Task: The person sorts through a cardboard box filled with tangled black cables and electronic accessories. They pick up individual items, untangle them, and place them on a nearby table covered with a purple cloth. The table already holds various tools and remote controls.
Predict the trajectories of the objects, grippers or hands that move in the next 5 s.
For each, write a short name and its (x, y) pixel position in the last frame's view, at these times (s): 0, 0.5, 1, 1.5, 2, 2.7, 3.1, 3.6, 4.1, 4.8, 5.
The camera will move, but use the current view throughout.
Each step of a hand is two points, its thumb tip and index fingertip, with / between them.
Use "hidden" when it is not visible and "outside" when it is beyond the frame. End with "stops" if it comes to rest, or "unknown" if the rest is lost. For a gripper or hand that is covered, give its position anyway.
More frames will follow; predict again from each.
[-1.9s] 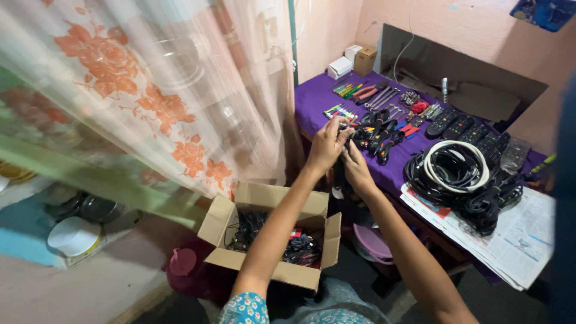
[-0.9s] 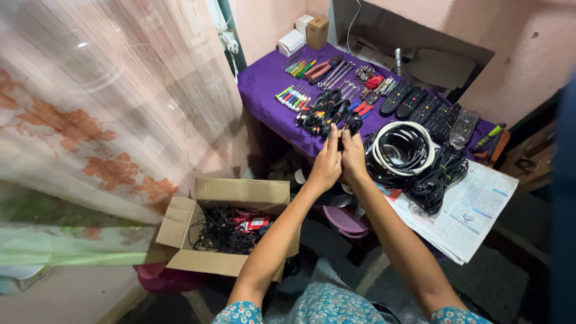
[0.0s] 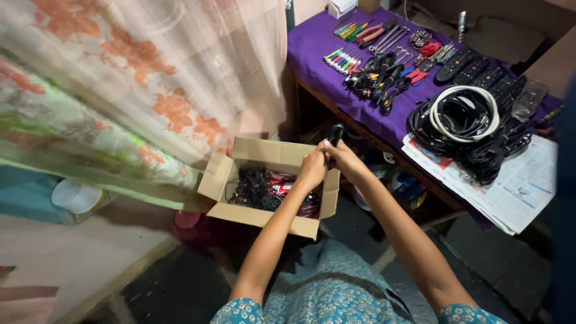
short black cable: (332, 144) (276, 167) (243, 181) (256, 190) (255, 193) (254, 194) (253, 193) (252, 192) (253, 190) (255, 158) (250, 153)
small red carton: hidden hidden hidden hidden hidden (295, 196) (296, 195) (302, 186) stops
reddish rubber band: hidden hidden hidden hidden hidden hidden hidden hidden (271, 187) (262, 164) (261, 164)
left hand: (325, 155)/(326, 144) (278, 176)/(276, 175) (245, 184)/(242, 179) (257, 194)/(257, 191) (256, 199)/(255, 195) (254, 199)/(251, 197) (253, 199)/(251, 196) (252, 197)/(251, 191) (253, 196)/(251, 191) (257, 164)/(259, 165) (251, 160)/(254, 161)
right hand: (326, 143)/(323, 143) (310, 165)/(308, 165) (285, 191)/(286, 189) (273, 212)/(274, 204) (277, 195)/(278, 190) (291, 200)/(288, 193) (280, 199)/(284, 196) (280, 192)/(280, 192) (270, 187)/(271, 185) (269, 161)/(269, 161) (283, 152)/(284, 137)

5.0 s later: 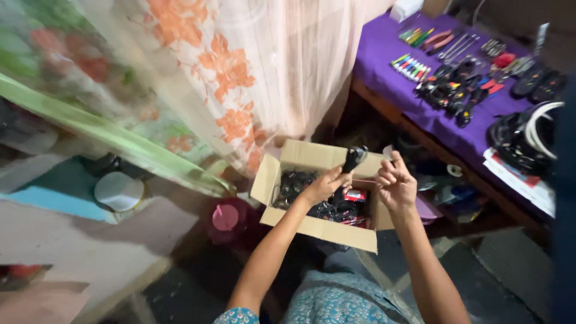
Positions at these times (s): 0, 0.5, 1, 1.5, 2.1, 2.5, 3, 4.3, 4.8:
short black cable: (348, 167) (361, 170) (445, 155) (471, 131) (522, 107) (506, 104) (480, 106) (454, 127) (454, 127)
tangle of black cables: (301, 191) (301, 191) (301, 191) (301, 191) (301, 191) (301, 191) (301, 191) (301, 191) (302, 214)
reddish rubber band: (364, 180) (381, 168) (443, 161) (467, 136) (504, 108) hidden hidden hidden hidden
left hand: (350, 176)/(352, 177) (377, 167)/(379, 165) (433, 152)/(437, 141) (461, 133)/(463, 130) (500, 123)/(495, 115) (494, 120)/(483, 88) (453, 131)/(444, 104) (300, 221)/(297, 209) (294, 231)/(291, 223)
right hand: (394, 169)/(395, 152) (388, 181)/(377, 154) (504, 137)/(431, 167) (466, 138)/(451, 137) (510, 108)/(501, 109) (497, 102)/(487, 101) (470, 99)/(484, 100) (349, 224)/(346, 214) (339, 239)/(333, 234)

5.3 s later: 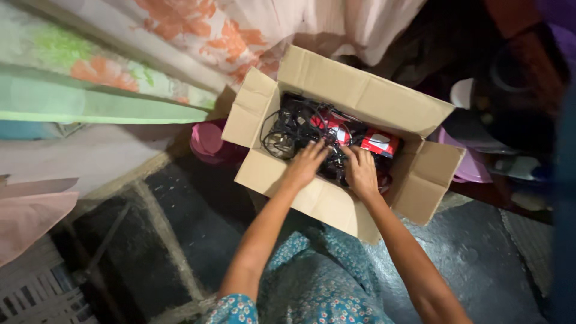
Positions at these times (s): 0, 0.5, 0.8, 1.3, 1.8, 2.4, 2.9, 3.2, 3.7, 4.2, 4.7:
long black cable: hidden hidden hidden (294, 117) (308, 119) (316, 136) (345, 136) (357, 138) (363, 146) (398, 113) (492, 88)
tangle of black cables: (311, 140) (313, 142) (319, 145) (320, 148) (322, 159) (344, 174) stops
left hand: (311, 160)/(326, 146) (294, 141)/(300, 136) (305, 140)/(311, 131) (290, 124)/(290, 125) (296, 118)/(294, 122) (295, 122)/(304, 118) (310, 128)/(314, 121) (329, 137)/(336, 130) (344, 144)/(365, 125) (336, 129)/(340, 112) (434, 88)/(430, 91)
right hand: (346, 160)/(343, 145) (345, 170)/(334, 155) (345, 171)/(335, 163) (356, 184)/(354, 172) (365, 154)/(361, 142) (347, 146)/(344, 121) (382, 143)/(392, 110) (379, 152)/(389, 117) (385, 140)/(370, 144) (534, 100)/(512, 130) outside

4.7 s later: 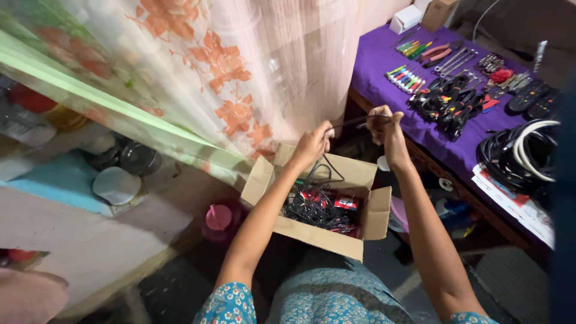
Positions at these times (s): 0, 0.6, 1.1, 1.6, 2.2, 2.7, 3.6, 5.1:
long black cable: (345, 124) (381, 132) (389, 120) (387, 102) (424, 93) (379, 116) (446, 96) (306, 139)
left hand: (331, 131)/(331, 134) (361, 148)/(361, 146) (359, 100)/(361, 102) (387, 93)/(374, 81) (336, 121)/(340, 118) (383, 109)/(374, 95) (326, 150)/(323, 154) (313, 142)/(316, 137)
right hand: (402, 110)/(371, 118) (426, 99)/(414, 103) (435, 94)/(428, 96) (377, 109)/(375, 99) (421, 85)/(420, 96) (377, 127)/(372, 134) (452, 84)/(447, 88) (306, 155)/(303, 141)

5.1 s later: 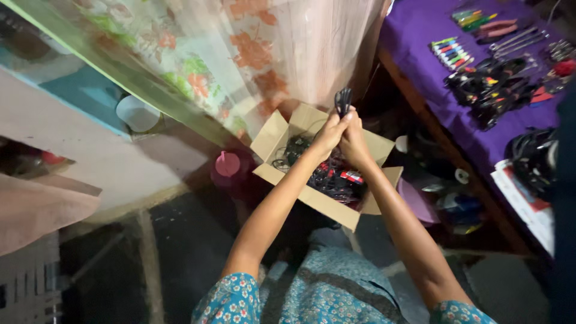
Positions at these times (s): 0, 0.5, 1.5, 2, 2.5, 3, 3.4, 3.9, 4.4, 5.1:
long black cable: (342, 110) (284, 131) (293, 150) (305, 158) (304, 160) (304, 160) (304, 159) (309, 159) (326, 137) (341, 126)
tangle of black cables: (320, 174) (310, 167) (310, 183) (310, 187) (307, 188) (315, 179) stops
yellow rubber band: hidden hidden hidden hidden hidden hidden hidden (331, 172) (334, 142) (357, 127)
left hand: (349, 114)/(353, 109) (289, 128)/(295, 128) (296, 152)/(298, 153) (307, 162)/(305, 156) (307, 164)/(305, 161) (306, 164)/(303, 160) (306, 164)/(303, 160) (308, 163)/(307, 158) (328, 141)/(324, 135) (348, 127)/(349, 130)
right hand: (338, 128)/(338, 112) (317, 154)/(320, 144) (282, 189)/(284, 174) (312, 177)/(323, 173) (319, 186)/(320, 181) (329, 179)/(331, 178) (326, 179)/(332, 182) (331, 171)/(332, 172) (338, 141)/(338, 142) (380, 127)/(383, 124)

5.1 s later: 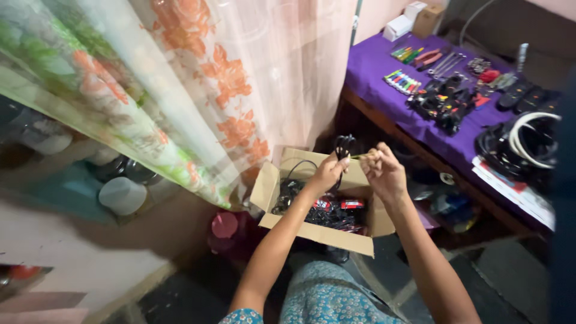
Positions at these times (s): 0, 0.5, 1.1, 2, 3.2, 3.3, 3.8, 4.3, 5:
long black cable: (341, 158) (374, 152) (442, 131) (503, 198) outside outside outside outside outside
yellow rubber band: (357, 157) (401, 140) (441, 148) (487, 185) outside outside hidden hidden hidden
left hand: (348, 159)/(349, 161) (374, 156)/(375, 151) (435, 117)/(438, 122) (449, 198)/(462, 184) outside outside outside outside (395, 259)/(392, 247)
right hand: (379, 152)/(381, 149) (414, 151)/(424, 96) (451, 168)/(447, 174) (495, 179)/(487, 178) outside outside outside outside (443, 244)/(443, 222)

